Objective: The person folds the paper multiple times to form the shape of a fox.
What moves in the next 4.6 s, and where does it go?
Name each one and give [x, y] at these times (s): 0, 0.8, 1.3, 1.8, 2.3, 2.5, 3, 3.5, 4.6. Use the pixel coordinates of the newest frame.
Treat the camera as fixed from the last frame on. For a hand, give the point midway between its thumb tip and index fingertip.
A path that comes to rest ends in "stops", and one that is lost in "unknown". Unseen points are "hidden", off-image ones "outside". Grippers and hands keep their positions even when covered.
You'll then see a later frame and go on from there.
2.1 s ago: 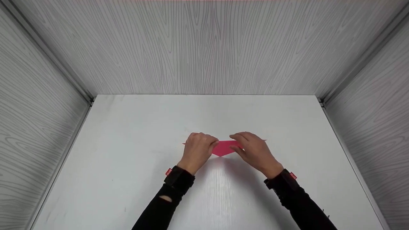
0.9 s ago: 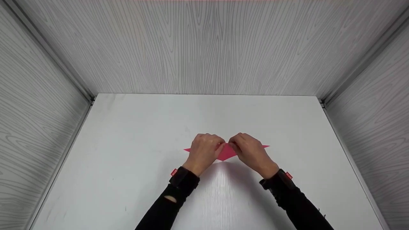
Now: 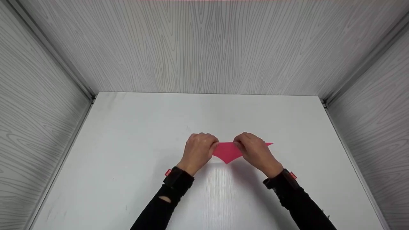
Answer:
pink origami paper: [227, 151] [229, 149] [229, 148] [231, 149] [233, 148] [233, 148] [238, 146] [233, 148] [226, 157]
left hand: [216, 140] [211, 139] [208, 138] [206, 138] [203, 137] [201, 137] [194, 136] [202, 133] [192, 143]
right hand: [232, 141] [236, 140] [237, 140] [239, 140] [241, 139] [240, 139] [244, 138] [241, 139] [248, 142]

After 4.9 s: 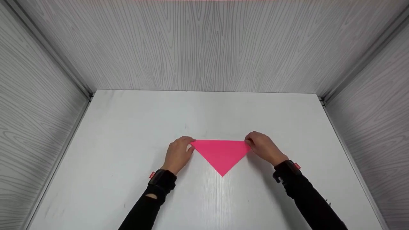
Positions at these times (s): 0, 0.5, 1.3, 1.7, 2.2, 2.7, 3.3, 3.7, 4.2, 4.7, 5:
left hand: [192, 141] [208, 155] [214, 156] [213, 155] [213, 152] stops
right hand: [244, 139] [240, 141] [242, 140] [230, 149] [222, 160] [221, 158] [220, 155] [222, 158] [228, 158] [227, 150] [224, 147]

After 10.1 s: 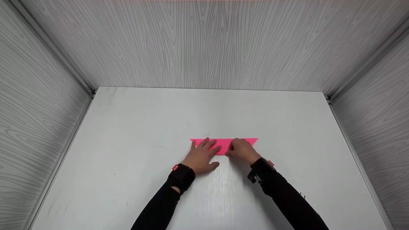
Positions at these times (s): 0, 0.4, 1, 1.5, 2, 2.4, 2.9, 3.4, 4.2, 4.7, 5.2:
left hand: [216, 151] [217, 151] [217, 151] [217, 151] [216, 151] [218, 148] [219, 146] [219, 147] [216, 147] [213, 145] [207, 145]
right hand: [227, 150] [233, 151] [245, 151] [232, 149] [227, 150] stops

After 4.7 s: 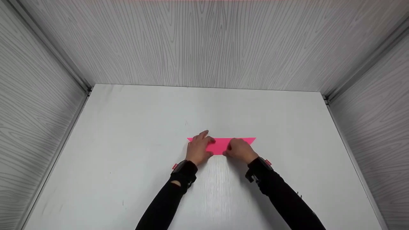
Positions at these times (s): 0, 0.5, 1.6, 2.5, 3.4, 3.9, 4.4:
right hand: [225, 151] [224, 150] [210, 151] [233, 151] [238, 151] stops

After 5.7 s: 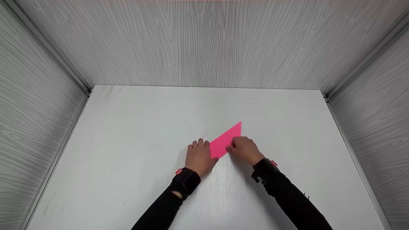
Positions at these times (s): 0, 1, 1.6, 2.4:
pink origami paper: [220, 144] [217, 152] [217, 153] [220, 146]
right hand: [228, 146] [221, 148] [221, 149] [227, 132]

